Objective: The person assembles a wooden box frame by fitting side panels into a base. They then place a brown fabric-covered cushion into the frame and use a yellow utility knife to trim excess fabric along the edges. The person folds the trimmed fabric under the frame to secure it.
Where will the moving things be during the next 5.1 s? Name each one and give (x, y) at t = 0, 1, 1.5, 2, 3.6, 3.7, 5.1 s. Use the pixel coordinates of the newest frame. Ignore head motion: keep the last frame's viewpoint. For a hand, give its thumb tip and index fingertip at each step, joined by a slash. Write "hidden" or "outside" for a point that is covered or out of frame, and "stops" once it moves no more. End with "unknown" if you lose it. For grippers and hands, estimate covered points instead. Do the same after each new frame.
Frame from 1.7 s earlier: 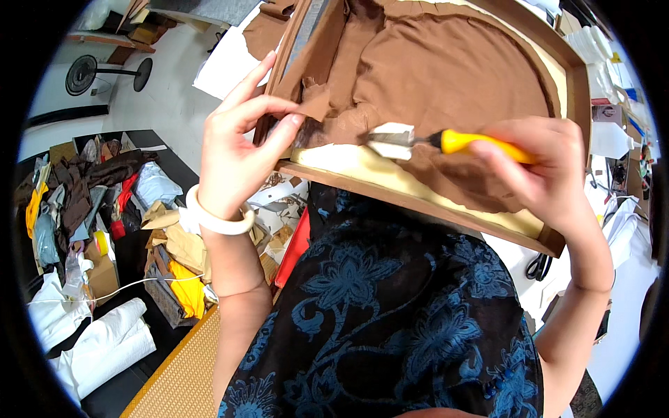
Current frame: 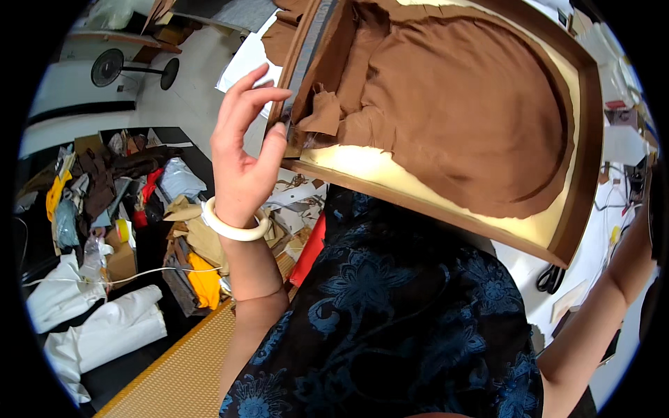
brown fabric lining: (452, 102) (442, 89) (449, 92) (451, 93) (447, 97) (448, 97) (430, 94)
left hand: (281, 126)/(289, 100) (276, 121)/(276, 115) (272, 115)/(270, 113) (270, 129)/(271, 121) (283, 154)/(291, 141) (282, 153)/(290, 141) (308, 182)/(288, 149)
right hand: (578, 96)/(577, 67) (330, 119)/(318, 93) (327, 137)/(323, 121) (337, 115)/(335, 84) (331, 136)/(319, 130) (331, 136)/(318, 130) (343, 167)/(334, 153)

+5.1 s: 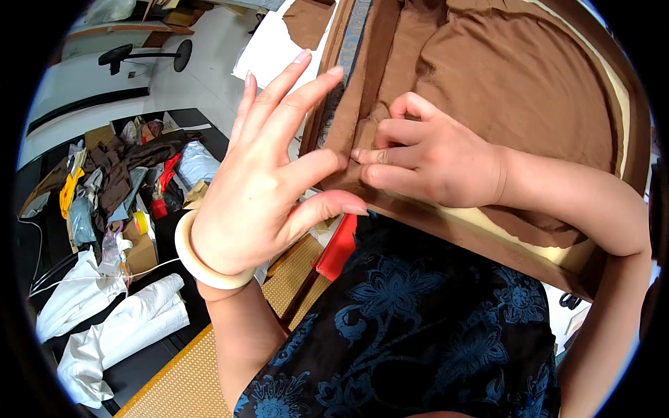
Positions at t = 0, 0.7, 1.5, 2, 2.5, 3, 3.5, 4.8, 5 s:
brown fabric lining: (489, 107) (500, 108) (509, 109) (510, 112) (498, 118) (493, 114) (498, 112) (493, 118) (494, 119)
left hand: (358, 212)/(329, 168) (341, 173)/(329, 151) (356, 186)/(353, 125) (316, 130)/(312, 124) (316, 131)/(312, 124) (315, 133)/(312, 126) (313, 142)/(313, 131) (304, 153)/(310, 144) (304, 153)/(311, 143)
right hand: (390, 184)/(382, 169) (401, 161)/(376, 134) (370, 113)/(379, 108) (390, 82)/(390, 86) (386, 168)/(378, 159) (402, 170)/(384, 161) (376, 118)/(386, 86) (374, 146)/(365, 137) (376, 153)/(368, 145)

